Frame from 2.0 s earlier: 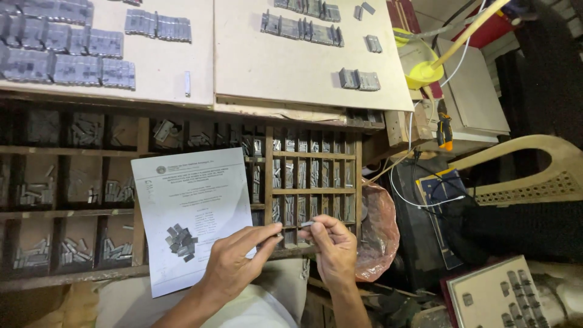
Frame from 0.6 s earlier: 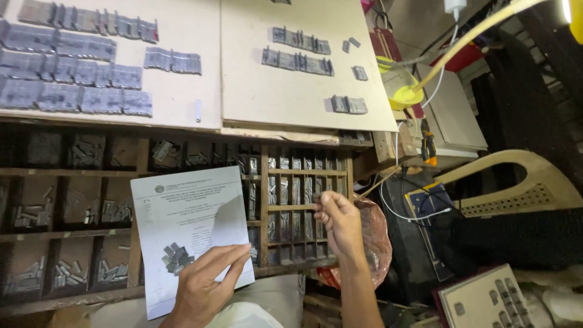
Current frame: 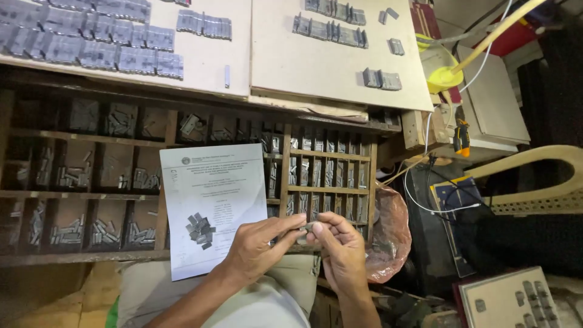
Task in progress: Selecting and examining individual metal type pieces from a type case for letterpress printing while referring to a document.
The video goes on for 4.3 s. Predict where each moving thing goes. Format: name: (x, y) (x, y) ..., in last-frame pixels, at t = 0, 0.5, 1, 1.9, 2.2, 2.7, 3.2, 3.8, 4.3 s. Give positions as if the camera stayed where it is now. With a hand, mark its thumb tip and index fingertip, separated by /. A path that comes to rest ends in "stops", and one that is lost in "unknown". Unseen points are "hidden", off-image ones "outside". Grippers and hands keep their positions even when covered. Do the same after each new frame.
short line of assembled metal type: (288, 233) (288, 235) (282, 261) hidden hidden hidden hidden (260, 256) (270, 259)
small metal type piece: hidden hidden hidden hidden hidden (350, 143) (293, 236) (290, 251) (280, 255)
left hand: (300, 235)/(303, 216) (298, 241)/(298, 217) (290, 269)/(298, 249) (276, 272)/(285, 263) (275, 268)/(283, 259) (272, 262)/(283, 254) (271, 264)/(281, 252) (271, 261)/(270, 242) (271, 263)/(272, 244)
right hand: (315, 228)/(315, 216) (306, 236)/(305, 216) (292, 261)/(293, 232) (346, 147)/(347, 150) (354, 141)/(353, 144) (349, 142)/(349, 141) (298, 237)/(296, 228) (298, 251)/(294, 249) (288, 253)/(279, 253)

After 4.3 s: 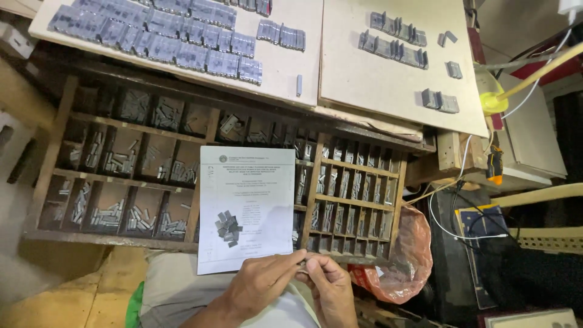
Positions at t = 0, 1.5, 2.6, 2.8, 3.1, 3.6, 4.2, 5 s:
short line of assembled metal type: (299, 265) (288, 257) (276, 268) (276, 267) (277, 267) (333, 256) (313, 258) (289, 241)
small metal type piece: hidden hidden hidden hidden (371, 229) (355, 256) hidden hidden
left hand: (298, 269)/(302, 250) (296, 263)/(296, 238) (295, 267)/(302, 256) (295, 266)/(302, 255) (297, 265)/(303, 254) (327, 261)/(336, 245) (301, 271)/(317, 256) (292, 247)/(291, 219)
right hand: (312, 261)/(303, 260) (337, 235)/(331, 240) (368, 235)/(368, 234) (364, 226)/(365, 215) (369, 231)/(365, 233) (368, 261)/(361, 257) (336, 239)/(331, 231) (375, 166)/(377, 167)

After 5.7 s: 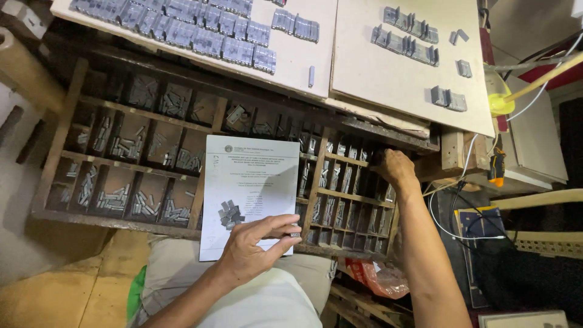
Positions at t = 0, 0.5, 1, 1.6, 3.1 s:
short line of assembled metal type: (293, 233) (298, 235) (297, 235) (309, 242) (304, 250)
small metal type piece: hidden hidden (346, 205) (321, 242) hidden
left hand: (298, 242)/(298, 218) (302, 245)/(303, 220) (298, 243)/(304, 233) (310, 250)/(318, 229) (306, 258)/(308, 235)
right hand: (376, 164)/(382, 160) (381, 166)/(386, 167) (346, 205)/(344, 203) (327, 246)/(324, 239) (317, 257)/(308, 250)

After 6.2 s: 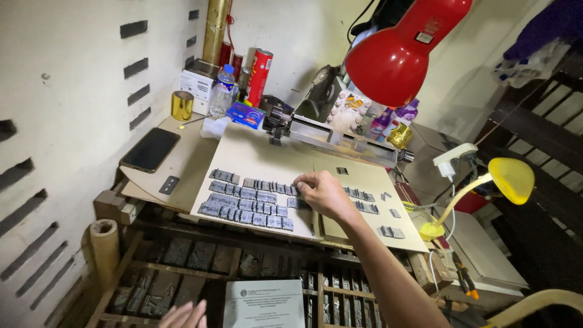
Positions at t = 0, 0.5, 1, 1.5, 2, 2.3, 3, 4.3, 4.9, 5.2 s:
left hand: (207, 318)/(204, 301) (223, 183)/(243, 183) (221, 189)/(244, 186) (226, 188)/(251, 184) (197, 178)/(234, 167) (110, 295)/(114, 271) outside outside stops
right hand: (297, 186)/(292, 185) (296, 188)/(290, 185) (297, 189)/(290, 185) (298, 191)/(292, 188) (309, 189)/(302, 182) outside/(323, 326) outside stops

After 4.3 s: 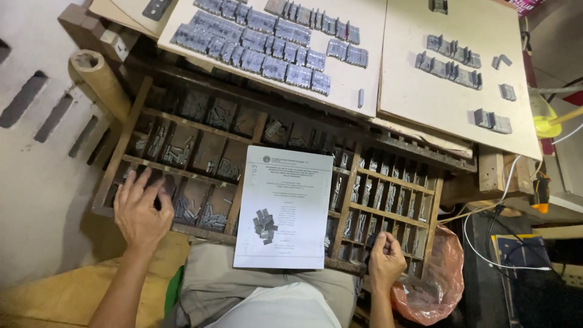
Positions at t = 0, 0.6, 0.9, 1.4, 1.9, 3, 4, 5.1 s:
left hand: (160, 191)/(163, 179) (160, 192)/(165, 180) (160, 190)/(164, 180) (159, 190)/(164, 181) (160, 190)/(164, 182) (160, 190)/(163, 180) (159, 190)/(164, 180) (160, 191)/(145, 166)

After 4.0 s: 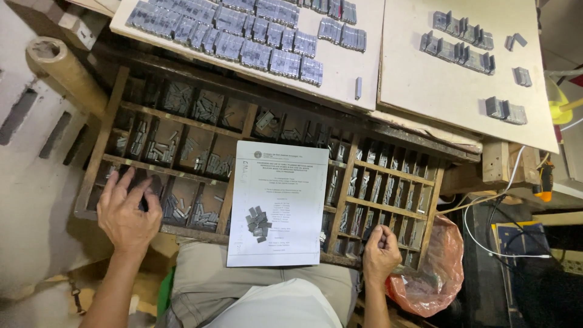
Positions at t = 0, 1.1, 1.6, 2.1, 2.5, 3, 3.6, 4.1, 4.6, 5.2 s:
printed white document: (278, 204) (278, 204) (278, 204) (277, 206) (287, 202) (302, 195) (299, 200) stops
pile of thin dark metal spacers: (259, 224) (259, 224) (259, 224) (258, 227) (266, 219) (280, 212) (279, 217) stops
left hand: (145, 191)/(149, 180) (146, 193)/(128, 167) (143, 192)/(139, 171) (236, 270)/(249, 244) (230, 246)/(254, 236) (248, 245)/(264, 233) (240, 247)/(255, 239) (159, 200)/(170, 190) (167, 213)/(162, 207) (178, 214)/(177, 201)
right hand: (380, 229)/(378, 226) (378, 230)/(381, 225) (376, 229)/(375, 224) (318, 213)/(321, 210) (328, 213)/(326, 212) (340, 208)/(340, 207) (354, 221)/(350, 219) (381, 225)/(380, 232) (380, 224)/(380, 228) (374, 229)/(373, 226)

